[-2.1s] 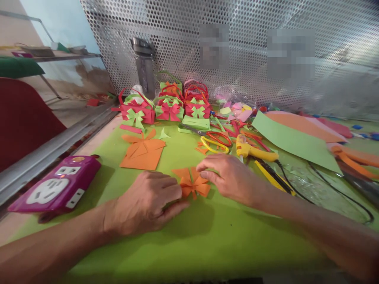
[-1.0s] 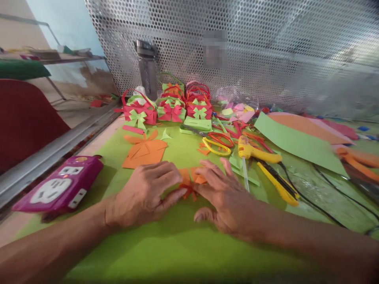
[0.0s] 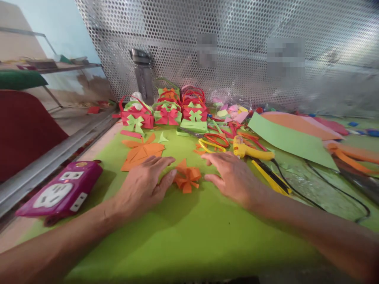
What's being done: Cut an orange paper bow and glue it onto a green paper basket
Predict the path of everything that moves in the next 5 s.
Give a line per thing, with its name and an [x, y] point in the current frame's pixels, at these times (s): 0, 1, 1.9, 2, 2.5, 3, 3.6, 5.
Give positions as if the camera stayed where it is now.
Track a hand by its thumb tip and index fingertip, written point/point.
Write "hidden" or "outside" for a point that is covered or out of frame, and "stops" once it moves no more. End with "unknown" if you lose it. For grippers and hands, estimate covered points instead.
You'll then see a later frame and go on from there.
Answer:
orange paper bow: [187, 177] [195, 164] [199, 182] [197, 184] [197, 183] [196, 179] [194, 176] [189, 180]
yellow hot glue gun: [245, 149] [245, 149] [245, 149] [245, 149] [245, 149] [244, 147] [279, 122] [237, 141]
small orange paper scrap: hidden hidden hidden hidden hidden hidden [251, 113] [172, 148]
left hand: [174, 170]/[175, 163] [175, 171]/[178, 161] [185, 181]/[185, 169] [184, 184]/[186, 175] [189, 197]/[189, 197] [187, 193]/[188, 190] [185, 192]/[187, 190] [166, 149]/[167, 153]
right hand: [207, 175]/[199, 157] [199, 179]/[193, 176] [216, 185]/[212, 177] [212, 186]/[205, 178] [219, 167]/[201, 159] [252, 151]/[249, 144] [257, 132]/[254, 130] [231, 161]/[227, 161]

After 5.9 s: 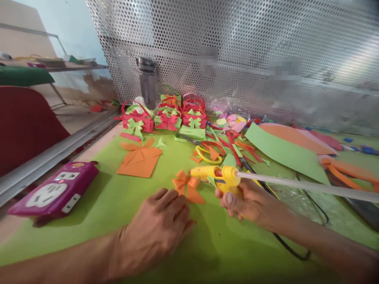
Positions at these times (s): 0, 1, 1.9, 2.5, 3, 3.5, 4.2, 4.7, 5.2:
yellow hot glue gun: [221, 177] [212, 179] [211, 180] [212, 180] [210, 175] [210, 182] [228, 169] [244, 162] [237, 163]
right hand: [220, 198]/[215, 195] [206, 201]/[223, 206] [202, 203]/[218, 206] [204, 202]/[222, 210] [202, 197]/[226, 205] [204, 205]/[223, 216] [220, 186]/[225, 187] [253, 173]/[250, 160] [239, 166]/[238, 158]

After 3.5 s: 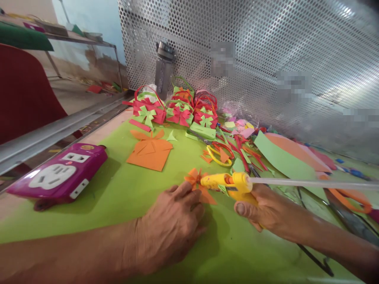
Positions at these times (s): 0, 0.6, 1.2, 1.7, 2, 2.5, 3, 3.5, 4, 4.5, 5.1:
orange paper bow: [198, 184] [199, 183] [200, 182] [199, 183] [199, 183] [201, 181] [203, 181] [203, 184] [205, 185] [201, 198] [201, 198]
yellow hot glue gun: [232, 185] [249, 173] [254, 168] [247, 168] [252, 173] stops
left hand: [206, 225]/[198, 219] [204, 223]/[199, 217] [201, 219]/[202, 211] [200, 220]/[201, 214] [204, 223]/[203, 213] [215, 237]/[207, 215] [218, 235]/[210, 215] [199, 180]/[199, 168] [191, 175]/[199, 170] [195, 155]/[189, 145] [184, 153]/[184, 150]
right hand: [232, 208]/[241, 220] [243, 190]/[242, 191] [263, 180]/[261, 167] [250, 172]/[250, 163] [204, 175]/[208, 159] [207, 169]/[201, 173] [205, 175]/[201, 174] [205, 178]/[197, 171] [205, 178]/[199, 168] [208, 170]/[206, 158] [207, 182]/[202, 168]

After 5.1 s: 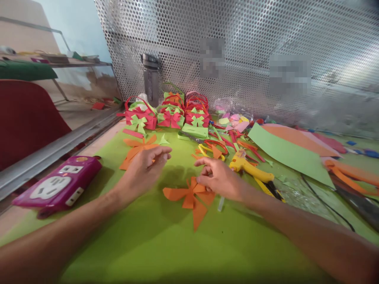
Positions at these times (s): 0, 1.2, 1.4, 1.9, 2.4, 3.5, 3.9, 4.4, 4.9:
orange paper bow: [192, 196] [193, 174] [193, 175] [194, 181] [191, 184] [188, 186] [189, 188] [189, 192] [187, 195]
left hand: [169, 154]/[172, 152] [189, 165]/[189, 157] [187, 170]/[188, 163] [190, 184]/[192, 178] [189, 179]/[182, 182] [185, 177]/[183, 174] [186, 178]/[186, 166] [187, 183]/[190, 168] [190, 185]/[192, 171]
right hand: [198, 180]/[193, 167] [201, 162]/[200, 152] [200, 163]/[199, 153] [197, 168]/[197, 157] [198, 169]/[196, 158] [198, 172]/[194, 160] [195, 170]/[195, 156] [195, 177]/[189, 176] [194, 181]/[192, 188]

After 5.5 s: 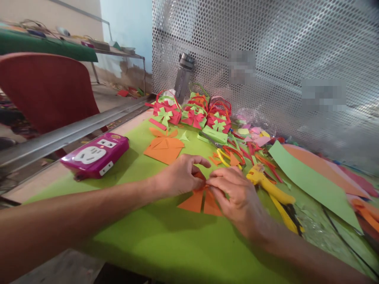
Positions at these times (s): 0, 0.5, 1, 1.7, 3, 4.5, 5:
right hand: [212, 183]/[204, 188] [218, 185]/[206, 186] [216, 184]/[210, 189] [213, 185]/[207, 190] [209, 189]/[207, 187] [218, 190]/[209, 197] [214, 188]/[208, 189]

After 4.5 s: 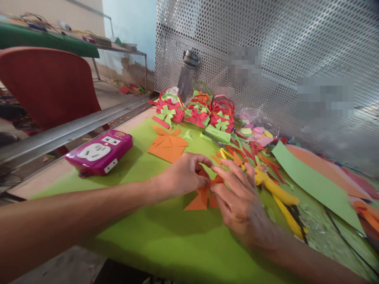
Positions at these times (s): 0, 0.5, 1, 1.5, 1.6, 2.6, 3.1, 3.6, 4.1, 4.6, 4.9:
orange paper bow: [207, 192] [205, 191] [206, 184] [207, 179] [208, 177] [210, 175] [222, 165] [221, 168] stops
left hand: [210, 183]/[214, 173] [211, 181]/[213, 170] [212, 177]/[212, 165] [220, 182]/[212, 165] [221, 182]/[212, 164] [224, 186]/[215, 164] [242, 177]/[233, 173] unknown
right hand: [223, 189]/[213, 196] [219, 187]/[213, 188] [214, 181]/[218, 159] [216, 179]/[220, 153] [217, 178]/[220, 152] [221, 173]/[224, 154] [235, 162]/[240, 149] [235, 164]/[239, 152] [232, 165]/[236, 154] [230, 162]/[233, 153] [240, 154]/[235, 148]

